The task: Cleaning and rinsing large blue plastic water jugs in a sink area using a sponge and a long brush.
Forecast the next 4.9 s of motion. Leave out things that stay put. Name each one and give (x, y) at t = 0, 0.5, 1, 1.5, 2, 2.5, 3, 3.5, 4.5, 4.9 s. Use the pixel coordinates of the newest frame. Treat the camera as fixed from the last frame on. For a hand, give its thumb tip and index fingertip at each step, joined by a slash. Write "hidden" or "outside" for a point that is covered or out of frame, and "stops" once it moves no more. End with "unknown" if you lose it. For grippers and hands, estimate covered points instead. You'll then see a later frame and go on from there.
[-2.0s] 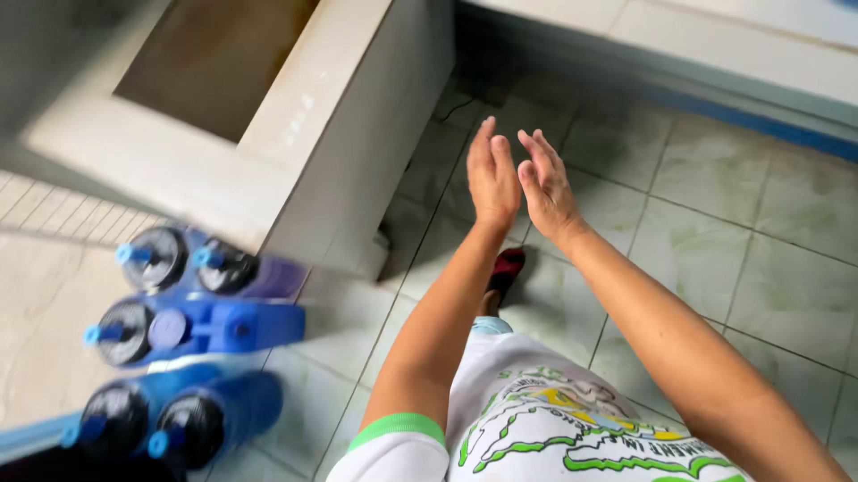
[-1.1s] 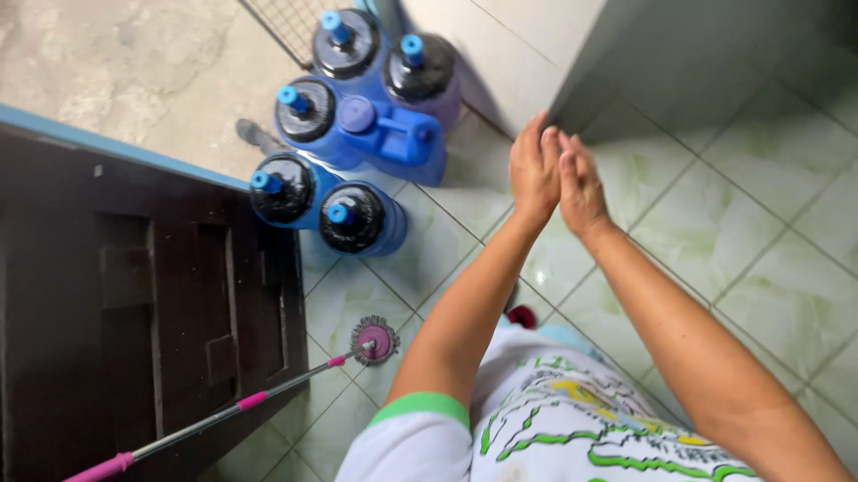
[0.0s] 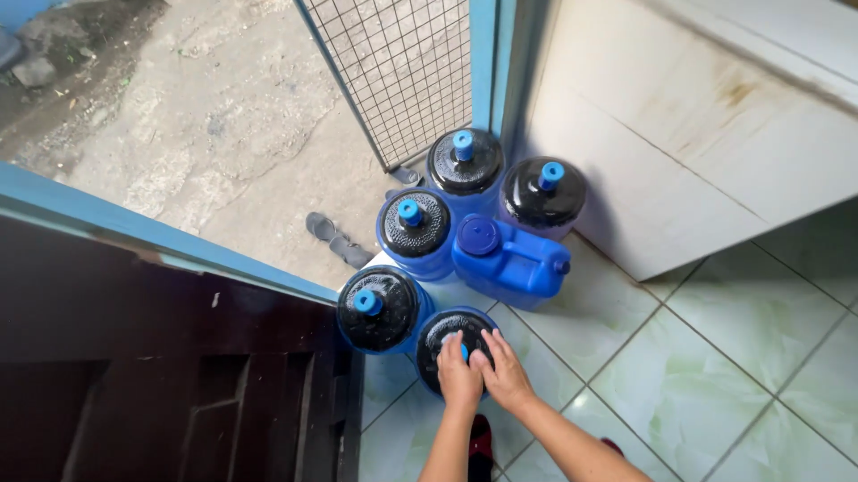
large blue water jug with black top: (456, 348) (471, 345) (592, 401) outside hidden hidden hidden outside outside outside
blue jug cap: (463, 351) (480, 353) (601, 383) outside hidden hidden hidden outside outside outside
left hand: (475, 356)/(458, 336) (476, 360)/(472, 342) (606, 396)/(595, 370) outside unknown
right hand: (478, 357)/(486, 333) (478, 359)/(476, 342) (584, 378)/(603, 374) outside unknown

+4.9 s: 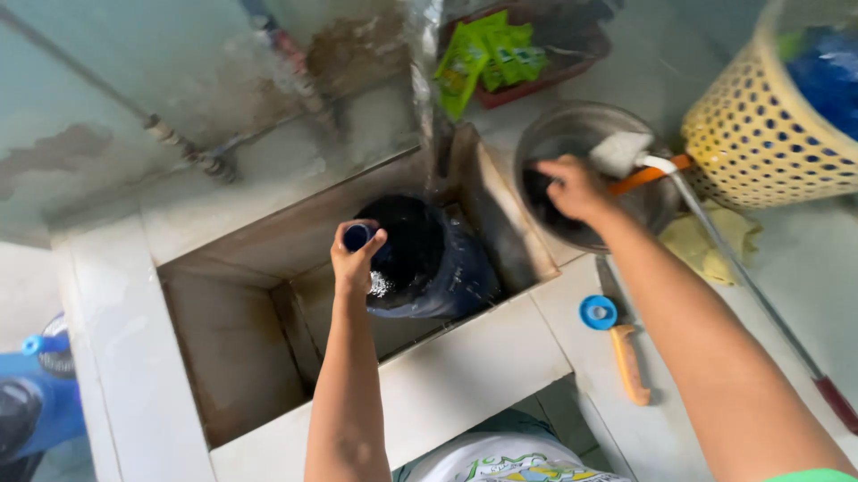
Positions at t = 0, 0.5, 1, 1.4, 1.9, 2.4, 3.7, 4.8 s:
large blue water jug with black top: (422, 261) (401, 284) (406, 271) (412, 269) (405, 272) (405, 266) (417, 263) (410, 254)
gray mesh scouring sponge: (539, 191) (366, 226) (358, 234) (359, 237) (375, 260) (397, 241) (382, 259) (400, 189)
left hand: (383, 230)/(365, 224) (378, 251)/(359, 246) (360, 237)/(364, 239) (328, 254)/(341, 250) (337, 242)/(321, 254) (382, 234)/(362, 247) (350, 249)/(361, 246) (377, 240)/(358, 231)
right hand: (555, 187)/(538, 167) (383, 216)/(373, 202) (373, 235)/(373, 227) (387, 264)/(376, 233) (413, 268)/(390, 242) (415, 270)/(409, 254) (413, 281)/(401, 275) (407, 193)/(411, 181)

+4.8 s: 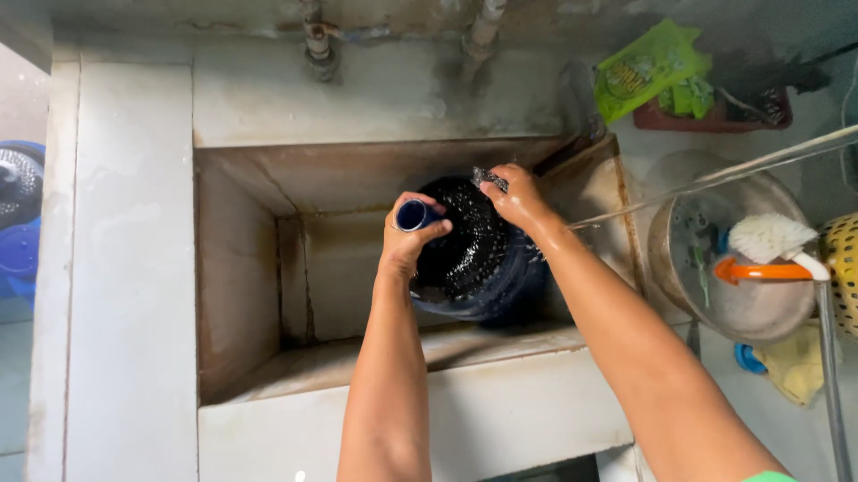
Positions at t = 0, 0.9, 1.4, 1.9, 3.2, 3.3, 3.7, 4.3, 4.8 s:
large blue water jug with black top: (476, 254) (452, 255) (431, 261) (416, 263) (412, 258) (411, 257) (415, 270) (418, 267) (396, 266)
gray mesh scouring sponge: (489, 179) (508, 215) (473, 225) (437, 243) (379, 237) (415, 186) (426, 212) (405, 203) (464, 263)
left hand: (448, 225)/(429, 205) (379, 204)/(355, 201) (322, 224)/(319, 238) (294, 230)/(285, 242) (329, 215)/(318, 212) (324, 225)/(314, 217) (309, 238)/(307, 241) (310, 232)/(304, 234) (362, 183)/(279, 191)
right hand: (484, 183)/(491, 172) (491, 209)/(499, 213) (460, 230)/(474, 225) (431, 286)/(426, 245) (381, 267)/(383, 254) (403, 198)/(404, 191) (419, 221)/(424, 209) (393, 212)/(404, 208) (462, 288)/(451, 259)

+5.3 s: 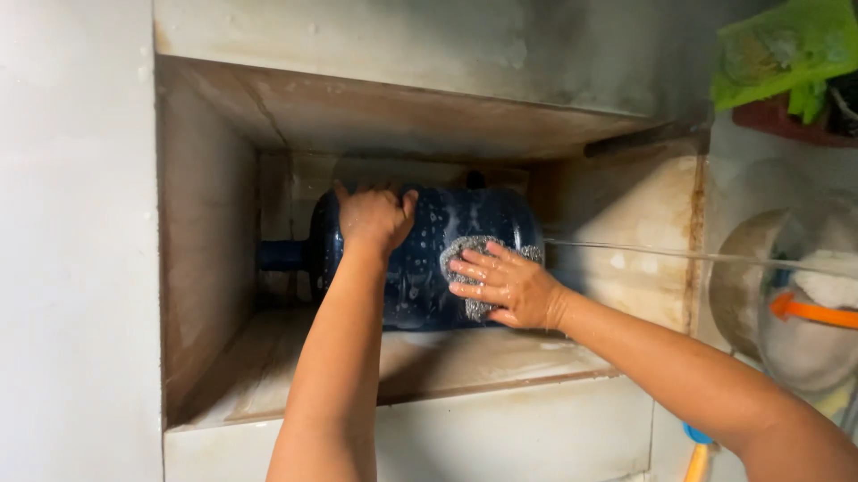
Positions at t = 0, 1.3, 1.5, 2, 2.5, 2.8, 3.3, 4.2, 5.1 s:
large blue water jug with black top: (418, 257) (446, 265) (440, 257) (444, 264) (442, 264) (442, 263) (442, 256) (440, 269) (437, 257)
gray mesh scouring sponge: (472, 272) (790, 237) (706, 219) (566, 236) (461, 246) (458, 189) (504, 183) (416, 236) (540, 228)
left hand: (411, 190)/(393, 184) (482, 259)/(452, 196) (477, 283)/(458, 193) (448, 304)/(438, 200) (448, 306)/(417, 197) (453, 308)/(419, 197) (447, 304)/(422, 190) (394, 202)/(383, 185) (400, 183)/(355, 166)
right hand: (488, 312)/(450, 282) (768, 222)/(813, 209) (701, 230)/(707, 193) (583, 267)/(581, 229) (481, 278)/(468, 272) (452, 196)/(454, 181) (500, 191)/(507, 175) (441, 257)/(418, 252) (525, 243)/(533, 222)

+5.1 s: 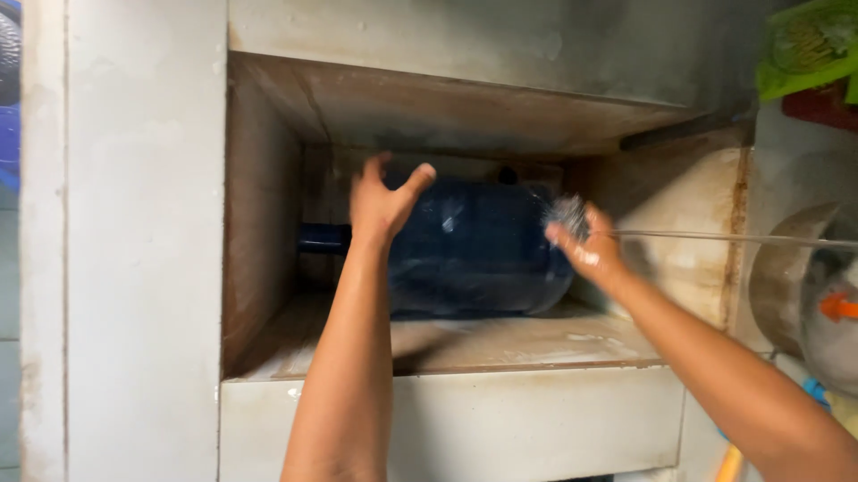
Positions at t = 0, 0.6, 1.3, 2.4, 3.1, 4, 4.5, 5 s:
large blue water jug with black top: (463, 245) (437, 234) (446, 242) (441, 238) (446, 229) (427, 228) stops
gray mesh scouring sponge: (566, 218) (512, 239) (441, 191) (473, 200) (531, 161) (509, 183) (506, 200) (480, 212)
left hand: (428, 171)/(383, 154) (431, 192)/(390, 167) (422, 188)/(396, 171) (439, 183)/(429, 162) (449, 181)/(433, 154) (453, 180)/(436, 154) (454, 178)/(436, 151) (445, 179)/(438, 163)
right hand: (550, 233)/(559, 212) (537, 274)/(509, 261) (456, 205)/(437, 190) (470, 221)/(468, 196) (526, 169)/(537, 164) (503, 197)/(517, 182) (506, 228)/(512, 211) (488, 238)/(478, 221)

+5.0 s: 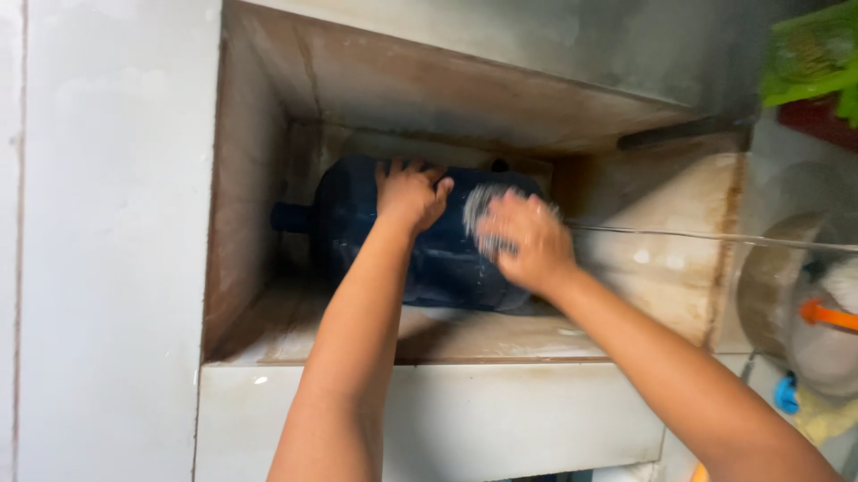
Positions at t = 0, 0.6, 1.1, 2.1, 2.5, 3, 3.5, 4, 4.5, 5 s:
large blue water jug with black top: (429, 234) (455, 242) (473, 256) (417, 225) (420, 225) (429, 226) (427, 231) (452, 235) (475, 247) (468, 252)
gray mesh scouring sponge: (485, 217) (439, 166) (427, 201) (510, 195) (515, 248) (514, 228) (470, 218) (453, 253) (432, 252) (422, 274)
left hand: (449, 184)/(443, 168) (401, 168)/(387, 164) (382, 161)/(379, 174) (452, 177)/(424, 162) (454, 181)/(432, 159) (457, 181)/(428, 152) (435, 172)/(420, 157) (377, 163)/(367, 152) (393, 164)/(392, 174) (388, 166)/(389, 177)
right hand: (491, 244)/(483, 226) (431, 182)/(442, 176) (428, 215)/(420, 194) (507, 218)/(505, 192) (526, 263)/(513, 246) (535, 264)/(508, 248) (471, 243)/(452, 219) (476, 287)/(437, 279) (434, 274)/(403, 258) (433, 295)/(409, 294)

